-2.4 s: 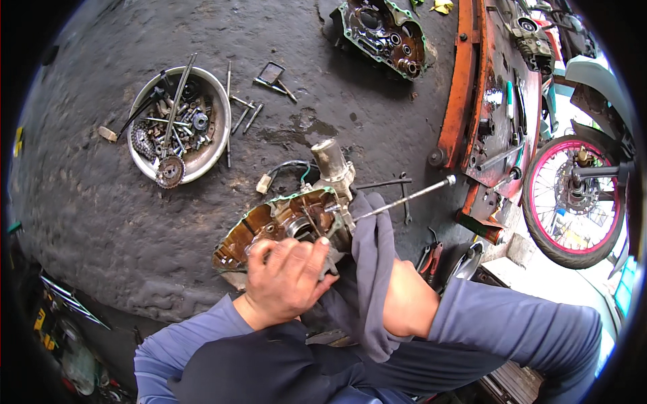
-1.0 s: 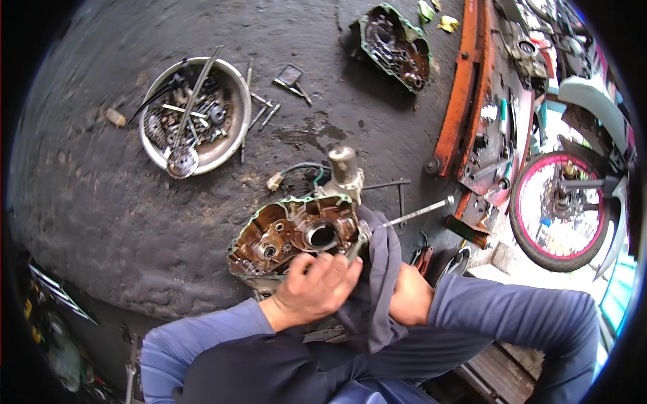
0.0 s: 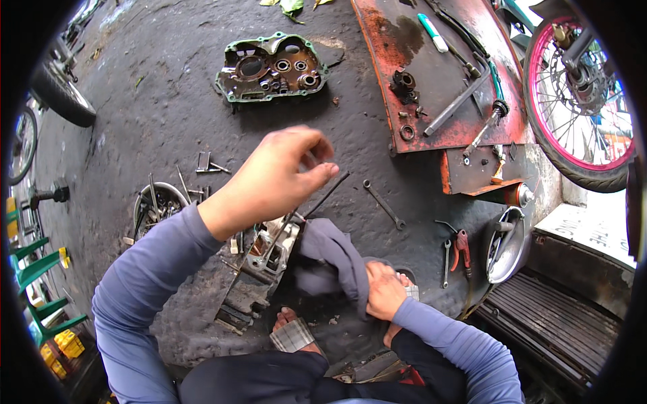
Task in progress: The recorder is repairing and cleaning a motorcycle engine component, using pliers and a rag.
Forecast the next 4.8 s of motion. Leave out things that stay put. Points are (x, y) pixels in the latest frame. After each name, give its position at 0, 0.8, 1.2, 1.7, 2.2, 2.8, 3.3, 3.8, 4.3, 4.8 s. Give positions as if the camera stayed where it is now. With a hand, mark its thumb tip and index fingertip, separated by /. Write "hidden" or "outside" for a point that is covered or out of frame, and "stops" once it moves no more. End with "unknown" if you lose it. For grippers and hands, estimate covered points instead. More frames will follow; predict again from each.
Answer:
crankcase half with starter motor and long stud: (261, 265) (261, 265) (261, 265) (262, 250) (262, 250) (266, 248) (263, 245) (265, 242) (267, 243) (256, 264)
red-handled pliers: hidden hidden (342, 259) (342, 259) (342, 259) (342, 259) (342, 259) (342, 259) (364, 262) (373, 255)
steel combination wrench: (384, 204) hidden hidden (358, 182) (351, 179) (376, 207) (236, 124) (421, 170) stops
left hand: (335, 172)/(332, 153) (392, 221)/(401, 212) (270, 295)/(236, 256) (260, 296)/(244, 274) (278, 301)/(246, 272) (274, 298)/(253, 263) (271, 293)/(247, 258) (272, 295)/(248, 260) (275, 295)/(249, 260) (323, 320)/(320, 302)
right hand: (363, 296)/(355, 267) (369, 218)/(373, 207) (373, 211)/(371, 199) (378, 185)/(371, 181) (375, 188)/(368, 181) (356, 209)/(350, 199) (253, 161)/(244, 139) (374, 275)/(361, 264) (380, 274)/(384, 266) (399, 253)/(407, 247)

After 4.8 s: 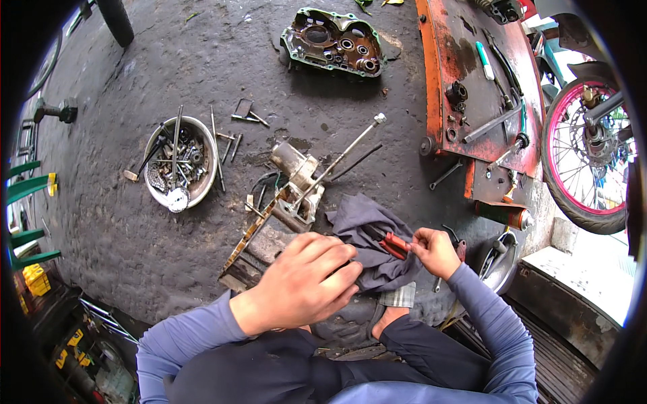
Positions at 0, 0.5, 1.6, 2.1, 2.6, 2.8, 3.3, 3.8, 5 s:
crankcase half with starter motor and long stud: (278, 220) (278, 220) (278, 220) (278, 220) (278, 220) (278, 220) (289, 220) (291, 216) (288, 223)
grey rag: (374, 237) (372, 241) (376, 251) (374, 265) (361, 259) (362, 260) (338, 248) (325, 252) (315, 259)
red-handled pliers: (389, 242) hidden (391, 215) (385, 237) (366, 242) (378, 229) (351, 221) (328, 224) (328, 235)
left hand: (352, 288)/(358, 267) (358, 290)/(356, 266) (371, 274)/(368, 236) (364, 268)/(374, 242) (354, 274)/(354, 257) (341, 292)/(341, 269) (291, 265)/(277, 216) (298, 266)/(284, 221) (297, 269)/(282, 226)
right hand: (411, 247)/(420, 243) (408, 248)/(406, 231) (394, 256)/(388, 231) (374, 272)/(359, 256) (370, 271)/(355, 254) (387, 259)/(363, 241) (373, 254)/(357, 231) (360, 264)/(343, 232) (346, 274)/(350, 247)

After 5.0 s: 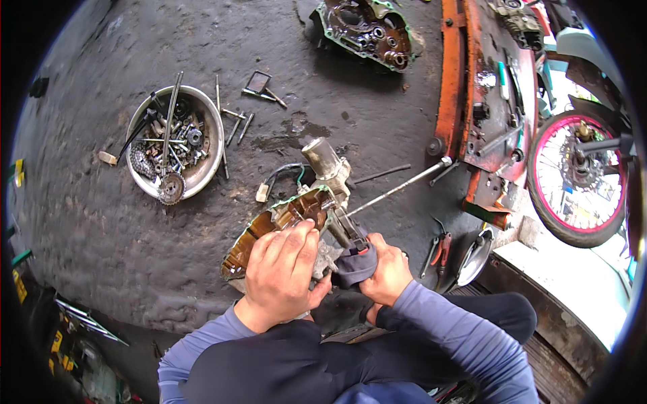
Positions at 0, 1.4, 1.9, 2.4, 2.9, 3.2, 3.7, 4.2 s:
crankcase half with starter motor and long stud: (303, 217) (301, 215) (297, 218) (299, 217) (318, 214) stops
grey rag: (355, 265) (365, 247) (365, 267) (370, 256) (362, 242) (372, 237) (366, 244) (359, 262)
red-handled pliers: (349, 232) (359, 226) (360, 230) (363, 233) (348, 234) (336, 242) (336, 247) (346, 241)
left hand: (325, 270)/(317, 230) (328, 272)/(317, 231) (328, 273)/(320, 232) (327, 273)/(318, 232) (323, 275)/(310, 235) (317, 276)/(301, 236) (318, 277)/(301, 237) (327, 271)/(308, 232)
right hand: (361, 269)/(364, 243) (358, 242)/(359, 213) (378, 269)/(370, 242) (384, 267)/(373, 231) (378, 261)/(373, 221) (362, 261)/(353, 227) (355, 284)/(354, 241) (370, 289)/(370, 238)

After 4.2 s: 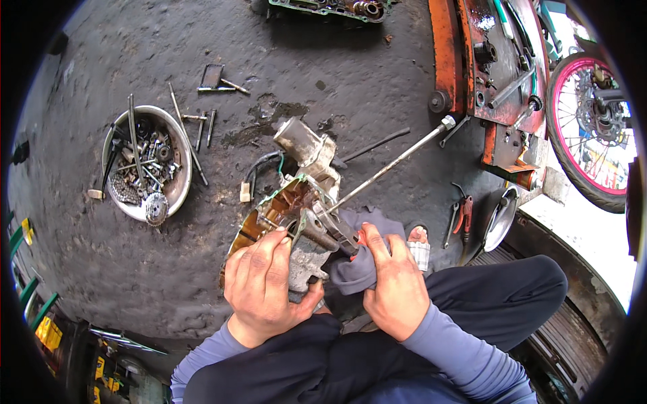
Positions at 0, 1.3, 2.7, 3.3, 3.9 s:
crankcase half with starter motor and long stud: (293, 214) (280, 210) (290, 230) (290, 235) (288, 237)
grey rag: (359, 255) (365, 238) (369, 231) (369, 208) (367, 217)
red-handled pliers: (342, 232) (349, 225) (348, 279) (335, 255) (340, 266)
left hand: (318, 275)/(286, 238) (313, 278)/(280, 243) (307, 322)/(288, 281) (310, 329)/(282, 275) (311, 329)/(283, 278)
right hand: (377, 284)/(368, 226) (361, 237)/(352, 207) (366, 283)/(358, 251) (350, 238)/(341, 218) (357, 257)/(349, 228)

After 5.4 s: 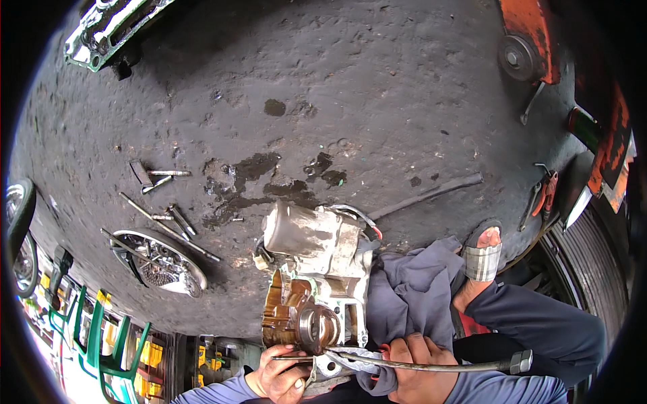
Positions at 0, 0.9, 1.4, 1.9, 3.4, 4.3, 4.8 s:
crankcase half with starter motor and long stud: (315, 298) (314, 302) (309, 303) (302, 332) (323, 320) (344, 326) (346, 313)
grey rag: (412, 298) (407, 258) (407, 286) (408, 306) (439, 263) (448, 240) (434, 228)
red-handled pliers: (364, 361) (366, 334) (381, 310) (394, 287) (400, 245) (439, 222) (376, 246)
left hand: (315, 383)/(306, 380) (314, 386)/(306, 378) (336, 372)/(309, 364) (336, 359)/(301, 360) (347, 350)/(279, 352) (325, 340)/(314, 293) (351, 317)/(316, 270)
right hand: (391, 363)/(385, 349) (380, 311)/(375, 298) (428, 334)/(403, 294) (437, 317)/(416, 286) (463, 262)/(429, 233) (490, 217)/(469, 199) (420, 228)/(392, 219)

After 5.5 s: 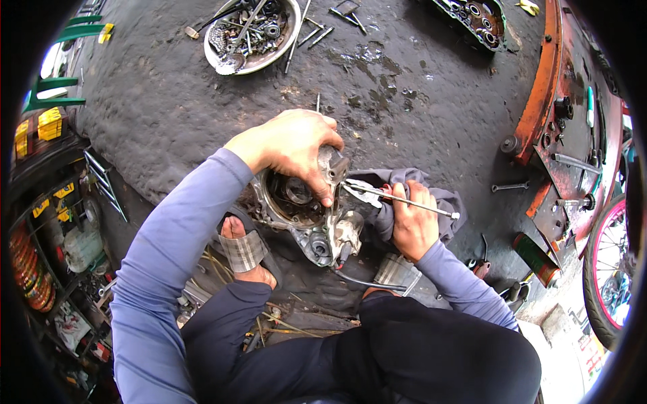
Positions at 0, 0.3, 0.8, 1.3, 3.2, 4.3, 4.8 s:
crankcase half with starter motor and long stud: (308, 207) (308, 209) (310, 206) (311, 211) (300, 215) (318, 213) (318, 172)
grey rag: (409, 202) (402, 206) (404, 203) (405, 197) (415, 268) (405, 233) (436, 225)
red-handled pliers: (368, 193) (367, 188) (365, 188) (351, 201) (381, 223) (421, 187) (484, 190)
left hand: (320, 201)/(334, 146) (317, 206)/(332, 150) (313, 208)/(331, 149) (298, 220)/(319, 158) (318, 210)/(332, 157) (294, 213)/(323, 162) (251, 217)/(260, 153)
right hand: (392, 202)/(397, 181) (395, 186)/(394, 168) (384, 184)/(385, 164) (372, 199)/(371, 180) (399, 269)/(385, 259) (441, 235)/(439, 200) (476, 253)/(487, 253)

